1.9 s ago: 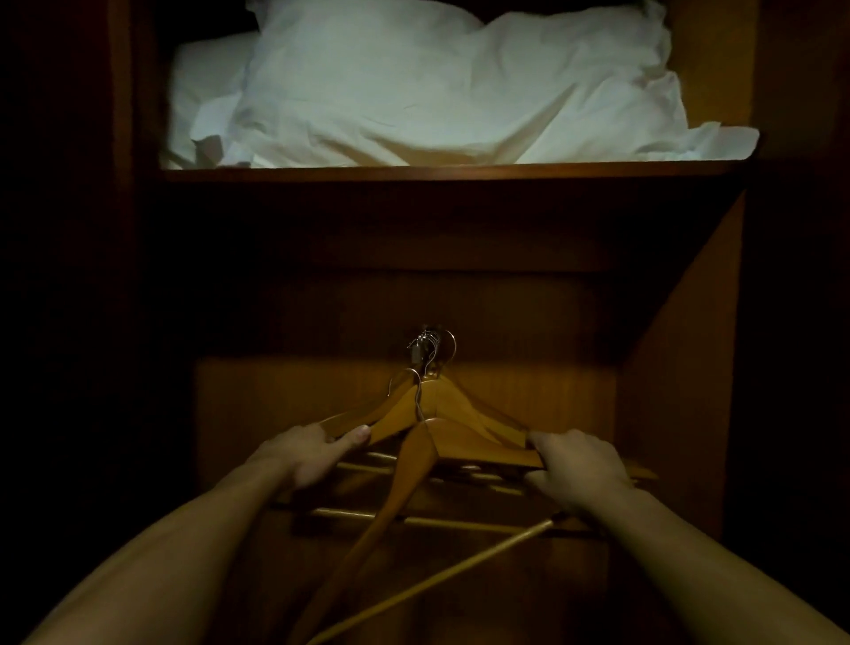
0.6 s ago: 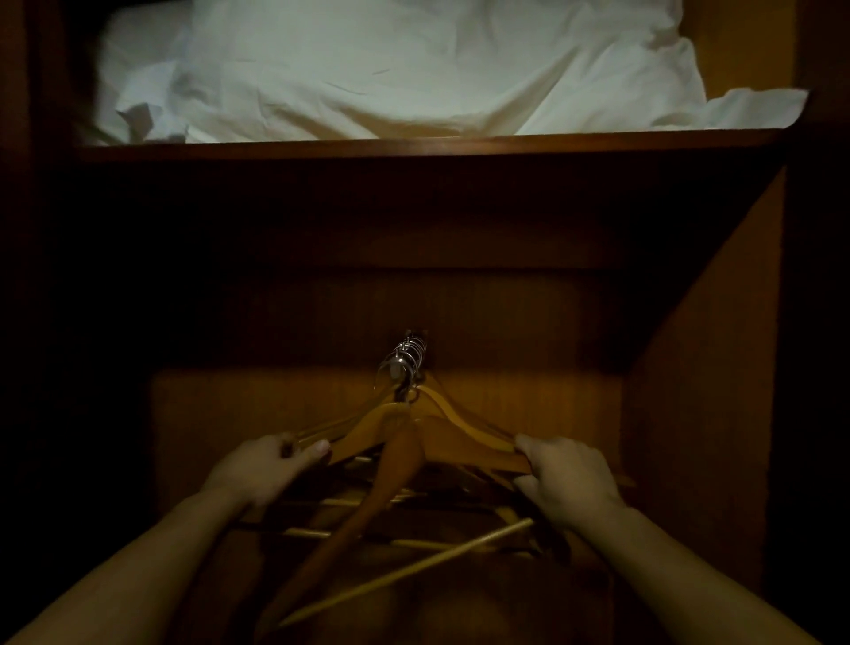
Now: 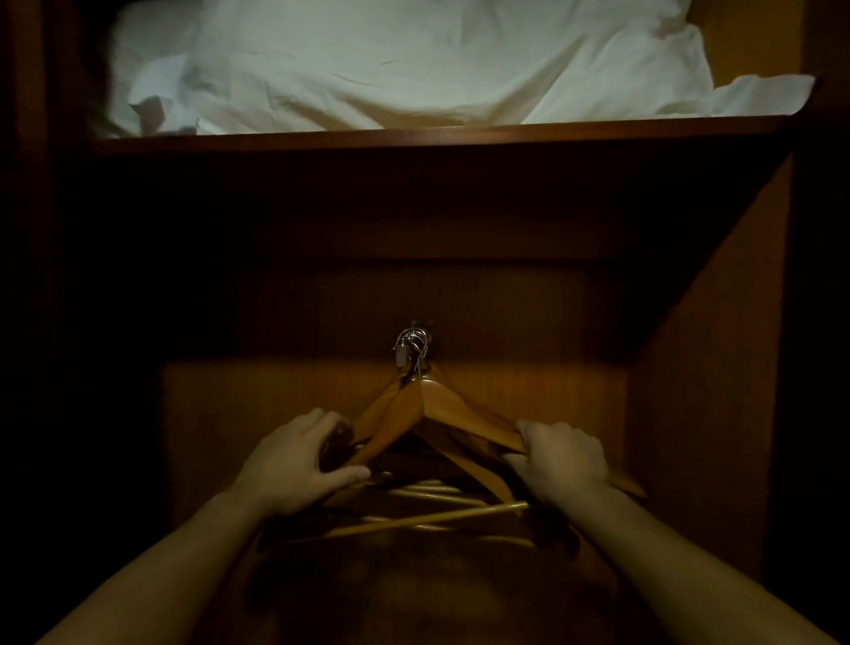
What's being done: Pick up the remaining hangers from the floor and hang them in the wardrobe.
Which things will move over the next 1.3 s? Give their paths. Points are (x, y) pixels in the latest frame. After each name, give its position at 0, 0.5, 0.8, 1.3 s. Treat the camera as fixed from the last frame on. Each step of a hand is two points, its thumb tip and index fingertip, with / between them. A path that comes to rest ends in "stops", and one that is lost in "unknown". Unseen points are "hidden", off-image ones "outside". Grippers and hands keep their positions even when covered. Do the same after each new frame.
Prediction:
wooden hanger with metal hook: (421, 408) (410, 423) (405, 424) (390, 433)
left hand: (369, 468)/(355, 424) (358, 470)/(352, 451) (346, 466)/(340, 447) (335, 447)/(304, 489)
right hand: (497, 443)/(509, 441) (463, 460)/(499, 444) (457, 471)/(501, 466) (454, 430)/(497, 483)

